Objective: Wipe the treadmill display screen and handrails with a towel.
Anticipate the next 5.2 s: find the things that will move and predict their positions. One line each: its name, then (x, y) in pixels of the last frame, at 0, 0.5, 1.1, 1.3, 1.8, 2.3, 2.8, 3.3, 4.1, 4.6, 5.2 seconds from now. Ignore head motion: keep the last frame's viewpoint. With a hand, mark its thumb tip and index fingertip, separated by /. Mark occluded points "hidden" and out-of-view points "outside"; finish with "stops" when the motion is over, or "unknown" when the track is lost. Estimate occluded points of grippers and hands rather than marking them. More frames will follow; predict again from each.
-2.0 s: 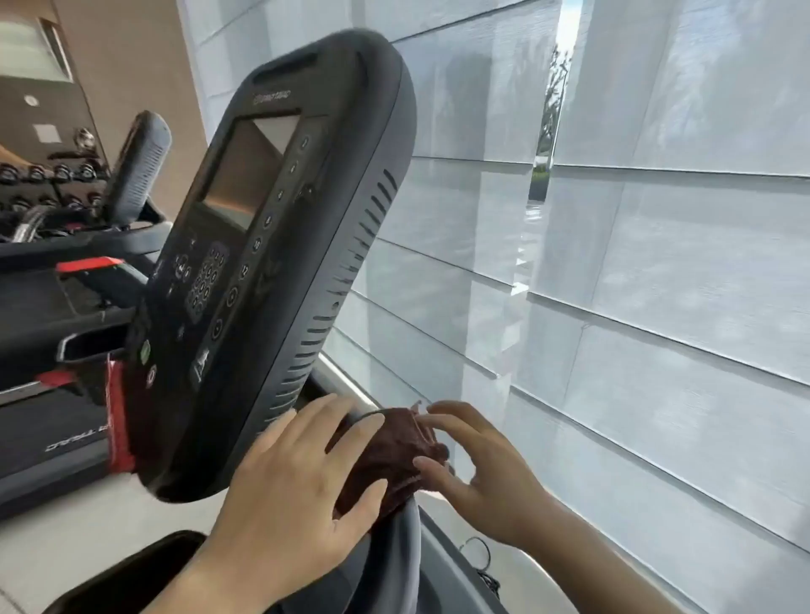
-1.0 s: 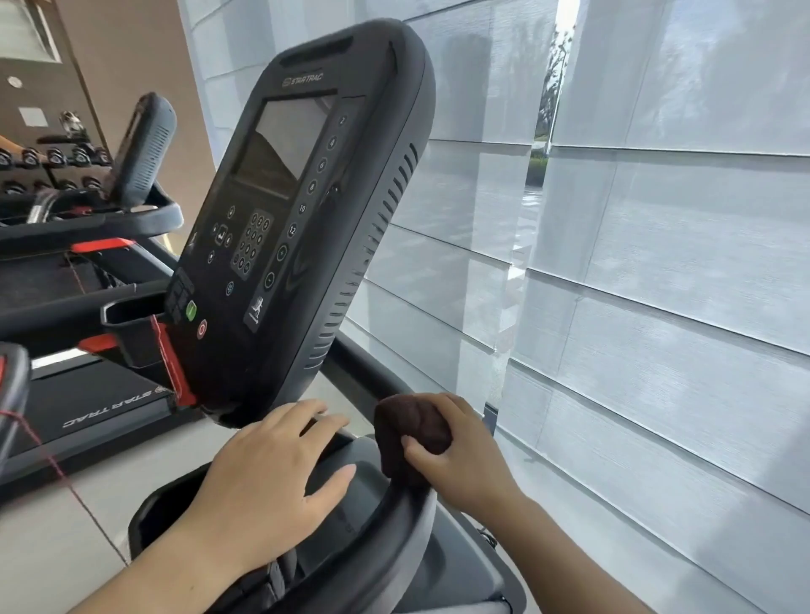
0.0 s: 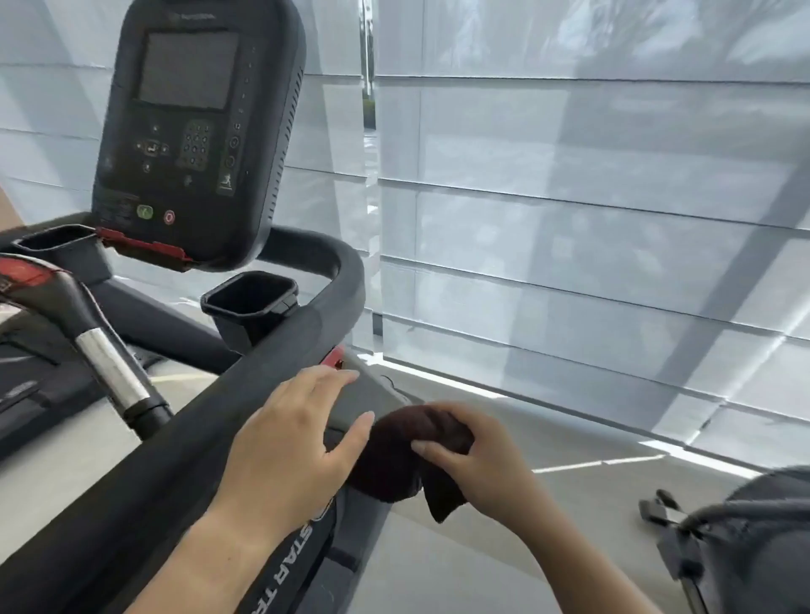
dark brown towel: (408, 453) outside hidden hidden hidden hidden hidden hidden hidden outside outside
left hand: (369, 416)/(363, 371) outside unknown
right hand: (412, 448)/(412, 417) outside unknown

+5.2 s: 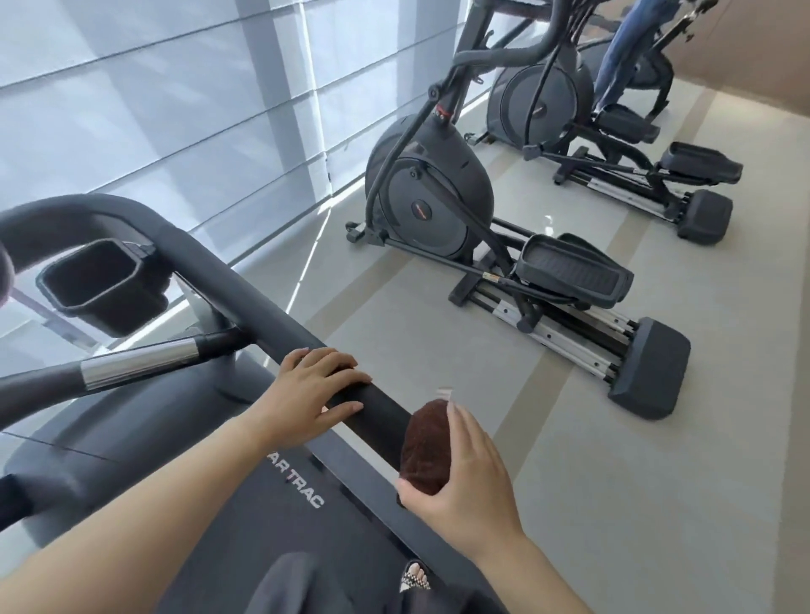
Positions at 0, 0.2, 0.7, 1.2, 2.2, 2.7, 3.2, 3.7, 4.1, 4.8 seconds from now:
dark brown towel: (430, 446) (387, 414) (322, 360) (294, 342) (250, 303) (240, 296) (199, 267) (186, 250) (110, 244) (110, 251)
left hand: (360, 402)/(368, 378) (328, 373)/(335, 349) (286, 345)/(303, 329) (230, 341)/(247, 311) (193, 343)/(178, 346) (184, 342)/(174, 345) (97, 299)/(90, 274) (105, 311)/(89, 280) (77, 303)/(44, 278) (78, 308)/(45, 281)
right hand: (395, 480)/(441, 399) (353, 434)/(400, 374) (286, 376)/(336, 333) (260, 369)/(294, 319) (229, 333)/(248, 284) (217, 319)/(243, 274) (177, 291)/(196, 249) (171, 278)/(179, 241) (93, 287)/(85, 248) (93, 280)/(99, 267)

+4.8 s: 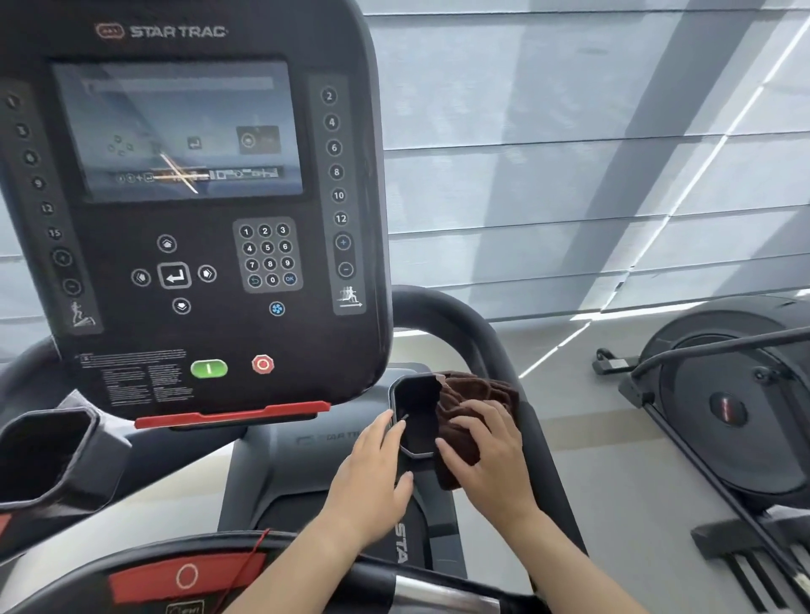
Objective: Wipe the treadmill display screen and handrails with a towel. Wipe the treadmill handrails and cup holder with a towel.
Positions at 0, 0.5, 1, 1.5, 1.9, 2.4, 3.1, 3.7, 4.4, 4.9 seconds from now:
dark brown towel: (471, 415) (425, 368) (426, 374) (406, 411) (385, 416) (399, 435) (464, 460) (400, 588) (412, 586) (430, 600)
left hand: (413, 463)/(403, 409) (337, 438)/(333, 381) (332, 443)/(317, 382) (337, 441)/(322, 378) (337, 439)/(324, 378) (336, 440)/(325, 379) (344, 449)/(336, 388) (305, 532)/(290, 552) (337, 530)/(308, 567) (339, 537)/(309, 563)
right hand: (440, 439)/(451, 424) (402, 383)/(412, 368) (413, 375)/(418, 359) (394, 411)/(394, 392) (361, 442)/(373, 398) (386, 467)/(384, 431) (445, 488)/(450, 452) (371, 603)/(389, 571) (380, 597)/(413, 547) outside/(426, 576)

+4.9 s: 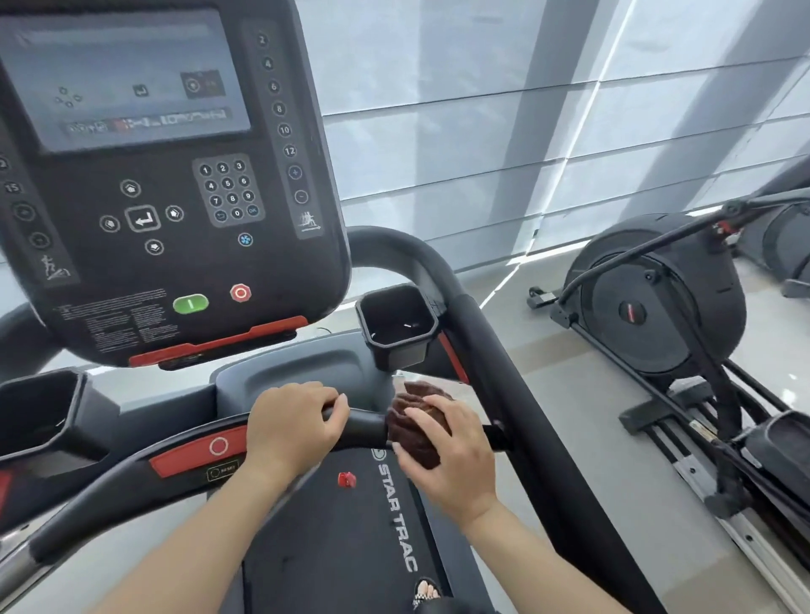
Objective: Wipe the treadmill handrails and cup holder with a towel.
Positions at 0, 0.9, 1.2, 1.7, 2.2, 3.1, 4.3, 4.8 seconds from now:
dark brown towel: (418, 424) (326, 417) (301, 420) (296, 417) (156, 446) (28, 513) outside (58, 513)
left hand: (340, 397)/(319, 424) (215, 419)/(217, 422) (204, 431)/(200, 443) (203, 433)/(201, 447) (74, 509)/(101, 493) outside outside outside
right hand: (401, 438)/(412, 411) (303, 440)/(317, 402) (283, 449)/(296, 409) (273, 446)/(291, 406) (130, 471)/(147, 432) outside/(7, 515) outside (38, 559)/(45, 509)

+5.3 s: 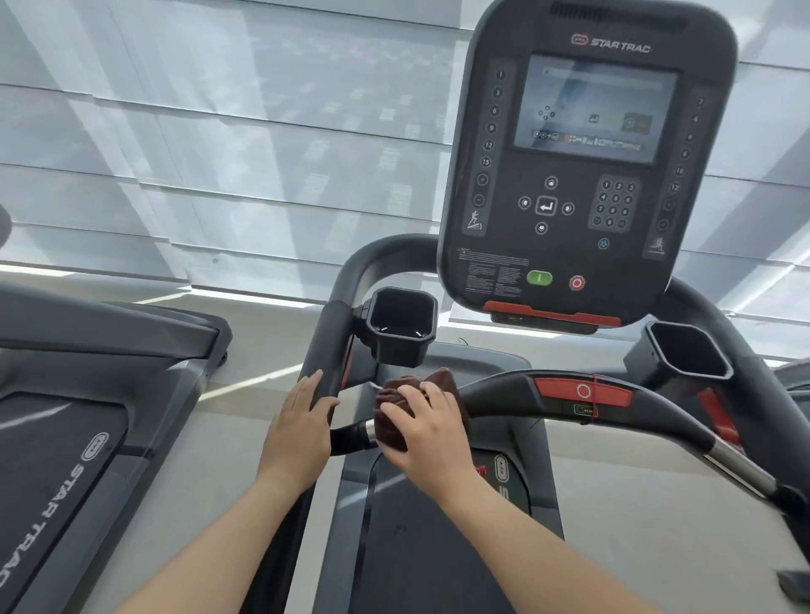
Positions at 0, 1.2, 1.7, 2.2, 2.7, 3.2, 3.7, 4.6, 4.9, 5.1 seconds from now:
dark brown towel: (411, 408) (455, 375) (386, 329) (400, 331) (416, 329) (382, 289) (425, 309) (381, 305) (371, 303) (381, 297)
left hand: (321, 418)/(333, 397) (335, 372)/(332, 336) (346, 318)/(339, 295) (346, 318)/(339, 292) (345, 316)/(339, 294) (340, 311)/(336, 292) (340, 310)/(337, 291) (326, 312)/(324, 300) stops
right hand: (384, 441)/(388, 412) (440, 373)/(439, 348) (374, 329)/(369, 309) (400, 341)/(389, 322) (414, 339)/(404, 318) (375, 294)/(371, 277) (418, 313)/(413, 293) (371, 302)/(363, 288) (364, 306)/(357, 291) (366, 287)/(359, 275)

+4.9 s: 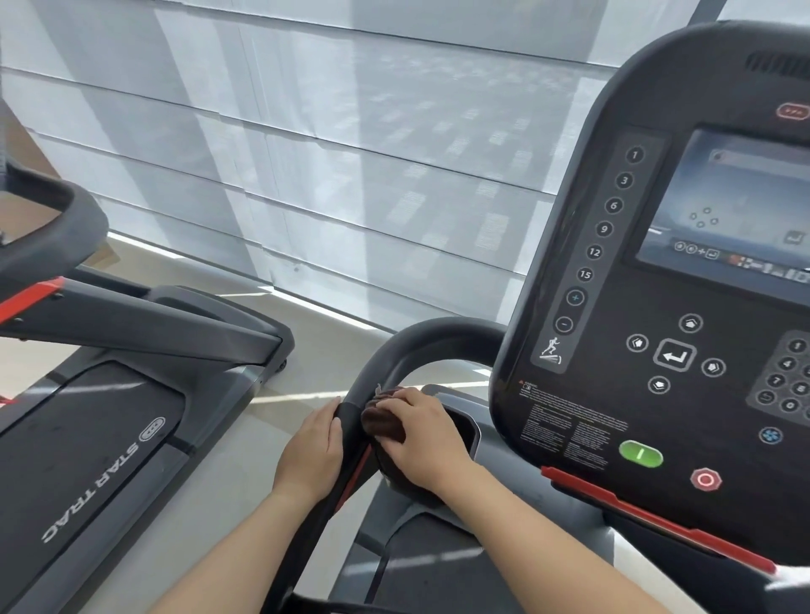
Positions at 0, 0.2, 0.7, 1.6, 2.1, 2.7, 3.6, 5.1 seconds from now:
dark brown towel: (387, 425) (398, 427) (379, 433) (304, 465) (247, 539) (240, 552) (222, 582) outside
left hand: (335, 417)/(340, 396) (337, 425)/(341, 404) (323, 470)/(320, 456) outside/(235, 577) outside outside outside outside
right hand: (376, 430)/(374, 403) (381, 412)/(378, 388) (360, 428)/(351, 404) (286, 485)/(291, 437) (226, 558)/(236, 510) outside/(214, 553) outside/(194, 587) outside

